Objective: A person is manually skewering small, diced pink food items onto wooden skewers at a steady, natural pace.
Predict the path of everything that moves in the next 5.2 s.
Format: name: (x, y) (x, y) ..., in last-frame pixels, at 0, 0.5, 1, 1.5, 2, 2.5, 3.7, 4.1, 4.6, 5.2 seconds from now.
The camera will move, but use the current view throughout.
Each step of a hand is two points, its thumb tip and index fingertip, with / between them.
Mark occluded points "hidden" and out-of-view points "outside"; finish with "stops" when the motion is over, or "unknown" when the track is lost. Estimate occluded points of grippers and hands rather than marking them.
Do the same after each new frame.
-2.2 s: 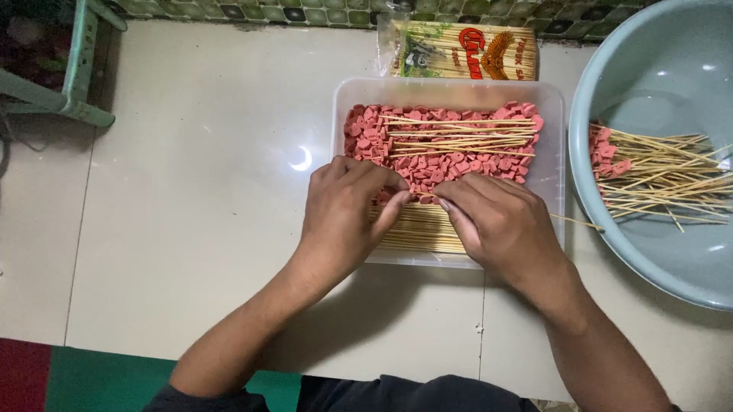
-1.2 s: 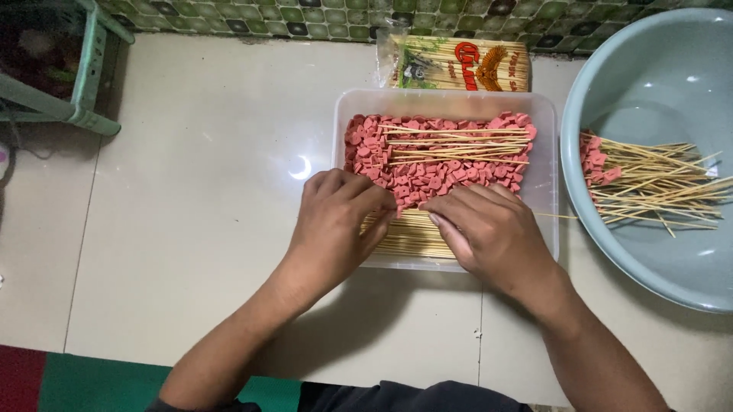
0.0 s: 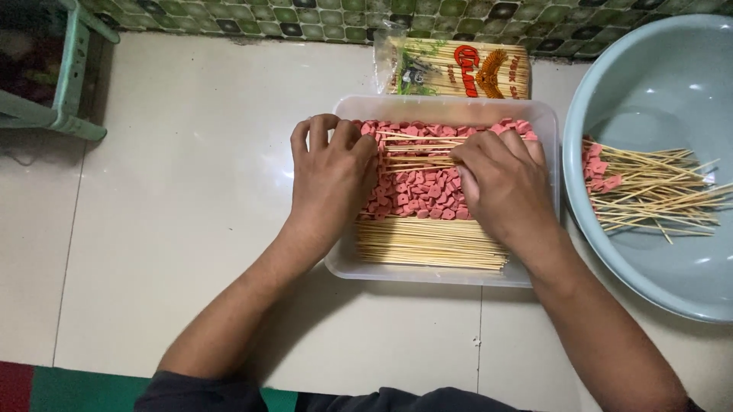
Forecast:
wooden skewer: hidden hidden hidden hidden hidden (450, 215) (483, 205) (509, 215) (503, 219) (503, 221)
left hand: (368, 159)/(371, 154) (369, 163)/(371, 154) (370, 171)/(371, 159) (387, 233)/(395, 218) (388, 237)/(395, 219) (385, 230)/(391, 221) (390, 206)/(394, 199) (402, 212)/(405, 203) (371, 206)/(381, 200) (383, 206)/(387, 196)
right hand: (461, 169)/(453, 157) (462, 173)/(456, 157) (456, 174)/(451, 159) (446, 231)/(441, 221) (445, 244)/(445, 235) (447, 239)/(451, 240) (460, 206)/(460, 201) (443, 212)/(433, 207) stops

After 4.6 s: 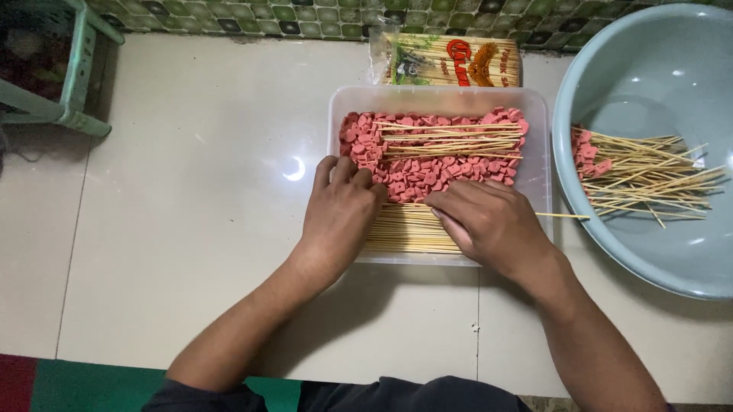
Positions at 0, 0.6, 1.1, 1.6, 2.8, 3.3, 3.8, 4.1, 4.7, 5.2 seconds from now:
wooden skewer: (498, 211) (498, 212) (496, 213) (497, 214) (487, 215) (482, 208) (462, 164) (452, 142) stops
pink food piece: hidden hidden (401, 195) (404, 192) (401, 211) (395, 207) (378, 164) hidden hidden hidden
left hand: (365, 201)/(375, 195) (376, 200)/(381, 191) (392, 205)/(396, 195) (393, 205)/(397, 193) (390, 220)/(390, 211) (384, 215)/(383, 208) (365, 173)/(369, 168) (361, 148)/(365, 143) stops
right hand: (440, 211)/(431, 204) (437, 211)/(426, 204) (443, 204)/(430, 197) (445, 205)/(432, 198) (429, 216)/(418, 211) (433, 210)/(425, 202) (459, 168)/(450, 162) (459, 146)/(451, 140) (454, 152)/(447, 143) (452, 152)/(446, 143)

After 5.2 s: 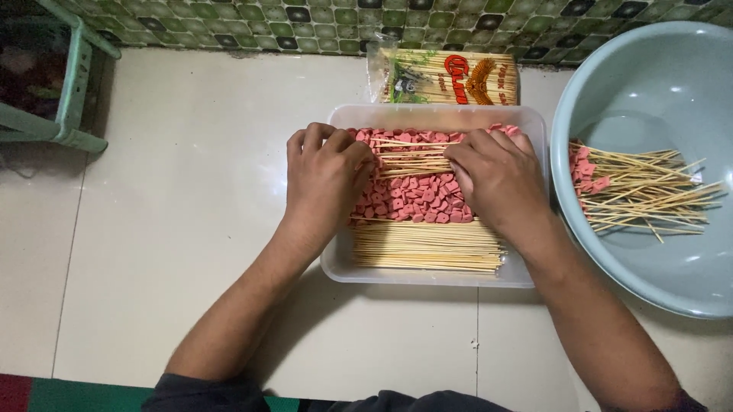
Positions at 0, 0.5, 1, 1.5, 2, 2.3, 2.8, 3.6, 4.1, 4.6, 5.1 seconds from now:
left hand: (365, 164)/(367, 160) (366, 164)/(368, 157) (395, 227)/(398, 214) (402, 238)/(399, 228) (399, 241)/(399, 227) (396, 241)/(399, 225) (395, 239)/(400, 222) (384, 239)/(389, 227) stops
right hand: (452, 165)/(446, 156) (452, 164)/(445, 156) (454, 200)/(448, 193) (444, 234)/(438, 225) (443, 236)/(435, 225) (440, 238)/(435, 226) (441, 238)/(434, 225) (446, 243)/(439, 233) (440, 256)/(435, 235) (445, 243)/(443, 240) (444, 242)/(445, 239)

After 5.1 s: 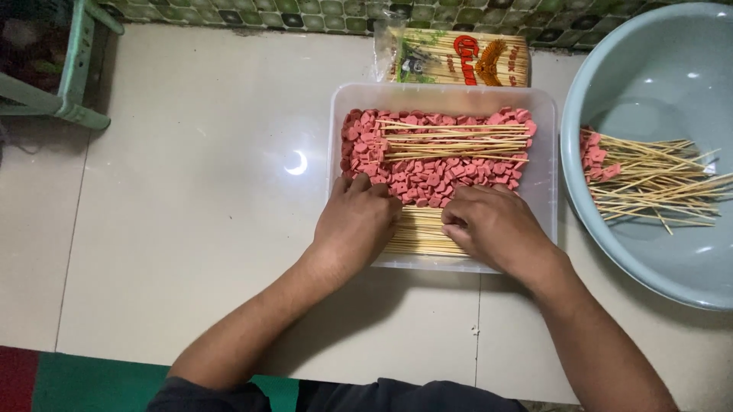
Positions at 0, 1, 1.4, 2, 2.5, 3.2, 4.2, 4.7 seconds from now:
wooden skewer: hidden (459, 206) (480, 199) (502, 216) (513, 220) (514, 220) (506, 225) (505, 226)
left hand: (387, 222)/(390, 213) (391, 209)/(390, 202) (394, 204)/(397, 193) (398, 204)/(403, 198) (392, 198)/(394, 182) (396, 193)/(400, 180) (408, 207)/(408, 197) (404, 213)/(407, 203)
right hand: (451, 228)/(452, 226) (446, 217)/(442, 207) (467, 206)/(454, 195) (444, 212)/(430, 201) (458, 214)/(444, 204) (460, 211)/(446, 201) (454, 211)/(443, 204) (451, 217)/(439, 209)

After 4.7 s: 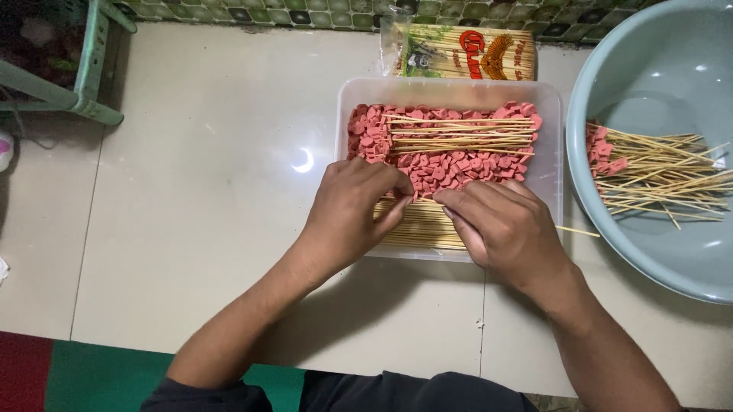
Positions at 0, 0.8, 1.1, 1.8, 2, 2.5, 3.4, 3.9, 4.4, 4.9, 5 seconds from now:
wooden skewer: (505, 216) (470, 178) (460, 151) (457, 142) (456, 142) (458, 140) hidden hidden hidden hidden hidden
wooden skewer: hidden hidden hidden hidden hidden hidden hidden hidden (459, 203) (479, 208) (481, 204)
pink food piece: (413, 198) (387, 175) hidden hidden hidden hidden hidden hidden hidden hidden hidden
left hand: (404, 204)/(407, 193) (375, 180)/(376, 173) (374, 145)/(376, 141) (373, 148)/(375, 141) (374, 149)/(375, 141) (388, 173)/(394, 157) (399, 237)/(403, 217) (393, 230)/(401, 212) (396, 220)/(400, 211) (399, 212)/(403, 201) (400, 211)/(405, 200)
right hand: (451, 207)/(439, 200) (459, 183)/(450, 177) (462, 151)/(450, 147) (462, 150)/(449, 142) (462, 150)/(448, 138) (463, 172)/(453, 161) (445, 232)/(438, 221) (448, 235)/(438, 218) (451, 227)/(443, 220) (450, 219)/(441, 209) (448, 216)/(438, 206)

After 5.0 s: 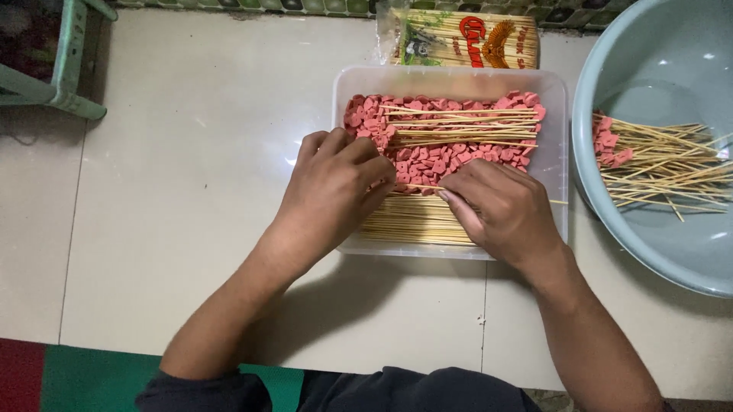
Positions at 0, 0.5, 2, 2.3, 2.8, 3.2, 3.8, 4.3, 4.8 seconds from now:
wooden skewer: (479, 192) (504, 203) (503, 197) (501, 198) (497, 198) (480, 188) (454, 122) (457, 117) hidden
pink food piece: hidden hidden (417, 183) (422, 189) (417, 193) (397, 182) (374, 125) hidden hidden
left hand: (397, 201)/(401, 188) (391, 187)/(400, 176) (401, 188)/(409, 182) (404, 198)/(410, 189) (400, 202)/(405, 193) (382, 192)/(384, 181) (358, 132)/(362, 121) (369, 137)/(370, 130) (389, 153)/(395, 139)
right hand: (445, 205)/(435, 194) (446, 197)/(437, 188) (448, 188)/(440, 183) (442, 193)/(435, 190) (437, 196)/(431, 192) (446, 188)/(440, 181) (454, 121)/(449, 119) (441, 157)/(432, 117) (438, 158)/(439, 135)

